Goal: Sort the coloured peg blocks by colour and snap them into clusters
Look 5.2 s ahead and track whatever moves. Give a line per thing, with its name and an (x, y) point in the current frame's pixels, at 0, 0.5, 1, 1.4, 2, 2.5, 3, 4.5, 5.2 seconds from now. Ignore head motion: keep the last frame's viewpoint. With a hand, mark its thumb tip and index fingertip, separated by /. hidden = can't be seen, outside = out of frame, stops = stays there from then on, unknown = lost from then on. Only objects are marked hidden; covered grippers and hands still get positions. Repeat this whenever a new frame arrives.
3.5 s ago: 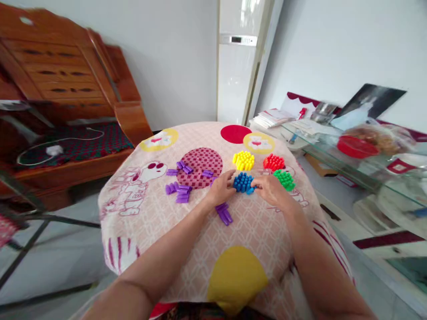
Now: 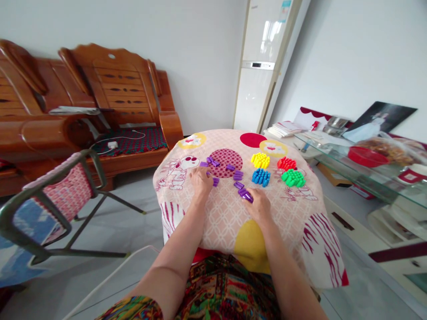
purple peg block cluster: hidden hidden (249, 192) (252, 196) (271, 189) (269, 191) stops
purple peg block: (203, 174) (203, 174) (203, 174) (203, 174) (203, 174) (202, 173) (219, 187) stops
purple peg block: (238, 176) (238, 176) (238, 176) (238, 176) (238, 176) (238, 176) (238, 176) (249, 178) (255, 183)
purple peg block: (216, 181) (229, 184) hidden hidden hidden hidden hidden hidden hidden
left hand: (207, 175)/(211, 171) (228, 185)/(232, 181) (250, 195)/(257, 190) (252, 200)/(263, 191) (232, 187)/(239, 178) (201, 174)/(203, 169) (204, 172)/(204, 169) (248, 182)/(254, 176) (251, 185)/(253, 183)
right hand: (244, 199)/(244, 190) (251, 193)/(250, 189) (254, 192)/(252, 188) (257, 192)/(255, 188) (274, 193)/(271, 188) (271, 195)/(269, 188) stops

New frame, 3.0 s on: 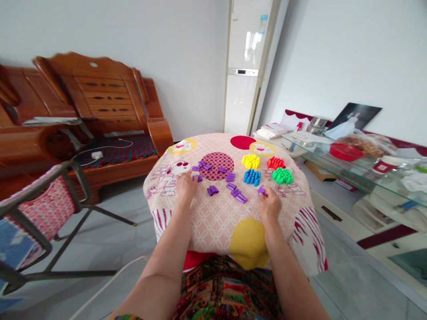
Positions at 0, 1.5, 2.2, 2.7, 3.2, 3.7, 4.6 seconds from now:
purple peg block: (213, 190) (213, 190) (213, 190) (213, 190) (213, 190) (219, 187) (271, 189)
purple peg block: (230, 178) (242, 179) (247, 184) (251, 188) hidden hidden hidden
left hand: (196, 177)/(196, 174) (241, 183)/(245, 176) (244, 186)/(245, 184) (250, 192)/(250, 188) (231, 180)/(232, 174) (220, 188)/(219, 187) (246, 185)/(254, 181)
right hand: (263, 194)/(261, 188) (264, 196)/(263, 186) (265, 195)/(262, 187) (264, 195)/(261, 187) (264, 195)/(261, 188) (265, 195)/(262, 188) (267, 193)/(273, 183)

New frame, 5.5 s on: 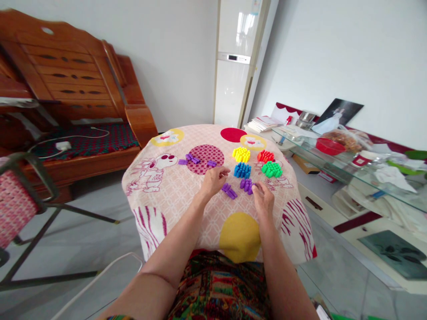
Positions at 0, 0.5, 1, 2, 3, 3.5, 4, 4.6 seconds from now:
purple peg block: (226, 188) (226, 188) (226, 188) (226, 188) (226, 189) (233, 190) (237, 186) hidden
purple peg block: (218, 181) (218, 181) (218, 181) (231, 180) hidden hidden hidden hidden
left hand: (224, 178)/(231, 173) (232, 195)/(236, 192) (247, 193)/(242, 189) (229, 177)/(230, 176) (228, 186)/(226, 187) (232, 185)/(234, 186) (236, 190)/(239, 189) (222, 173)/(222, 171)

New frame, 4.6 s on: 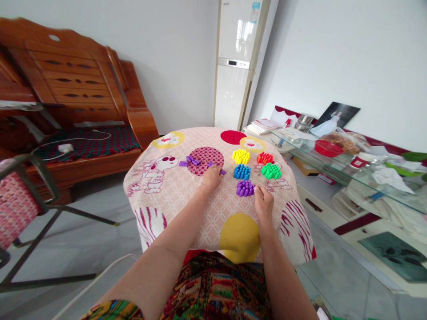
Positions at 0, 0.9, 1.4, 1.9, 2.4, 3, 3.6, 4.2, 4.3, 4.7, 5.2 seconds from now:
purple peg block: (195, 163) (195, 163) (195, 163) (195, 163) (195, 163) (195, 163) (205, 169) (229, 182) (230, 185) (230, 184) (227, 180)
purple peg block: (211, 164) (211, 164) (212, 166) (222, 174) (233, 179) hidden hidden hidden hidden hidden hidden
purple peg block: (222, 172) (233, 182) hidden hidden hidden hidden hidden hidden hidden hidden hidden
left hand: (221, 175)/(221, 173) (233, 191)/(236, 185) (214, 171)/(219, 163) (222, 174)/(227, 172) (233, 176)/(238, 175) (215, 164)/(218, 160) (205, 171)/(209, 168) (226, 184)/(230, 184) (228, 187)/(229, 187) (230, 187)/(233, 187) (228, 185)/(230, 182)

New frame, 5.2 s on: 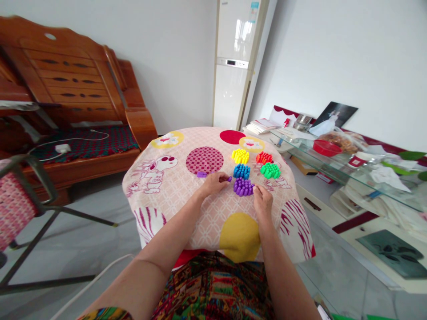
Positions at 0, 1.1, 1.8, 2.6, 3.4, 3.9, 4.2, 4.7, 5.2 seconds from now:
purple peg block: hidden (219, 177) (229, 180) hidden hidden hidden hidden hidden hidden
left hand: (228, 184)/(230, 181) (217, 180)/(218, 176) (229, 183)/(233, 178) (231, 189)/(237, 179) (224, 186)/(225, 181) (231, 193)/(232, 184) (227, 190)/(229, 182) (224, 191)/(226, 185) (233, 191)/(235, 181)

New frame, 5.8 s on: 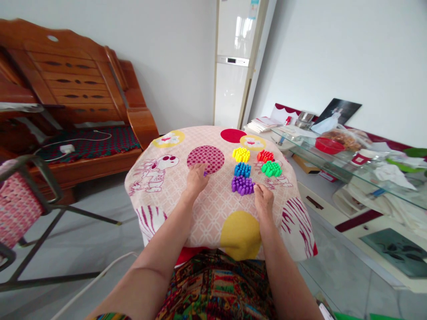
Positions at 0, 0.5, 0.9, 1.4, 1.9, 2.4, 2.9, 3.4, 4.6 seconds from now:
green peg block cluster: (272, 169) (272, 169) (272, 169) (272, 169) (272, 169) (272, 169) (272, 169) (272, 169) (209, 156)
purple peg block cluster: (243, 185) (243, 185) (243, 185) (243, 187) (243, 184) (244, 185) (243, 185) (227, 173) (197, 163)
purple peg block: (205, 173) (210, 177) (221, 181) hidden hidden hidden hidden hidden hidden
left hand: (208, 175)/(210, 168) (212, 180)/(212, 178) (227, 186)/(227, 181) (236, 194)/(234, 188) (239, 193)/(235, 187) (236, 194)/(232, 188) (232, 196)/(230, 180) (226, 181)/(223, 165) (201, 154)/(195, 143)
right hand: (256, 186)/(252, 183) (256, 186)/(252, 183) (256, 186)/(252, 184) (256, 185)/(252, 183) (255, 184)/(252, 183) (261, 181)/(255, 188) (259, 185)/(253, 186) (239, 173)/(239, 166) (219, 150)/(218, 146)

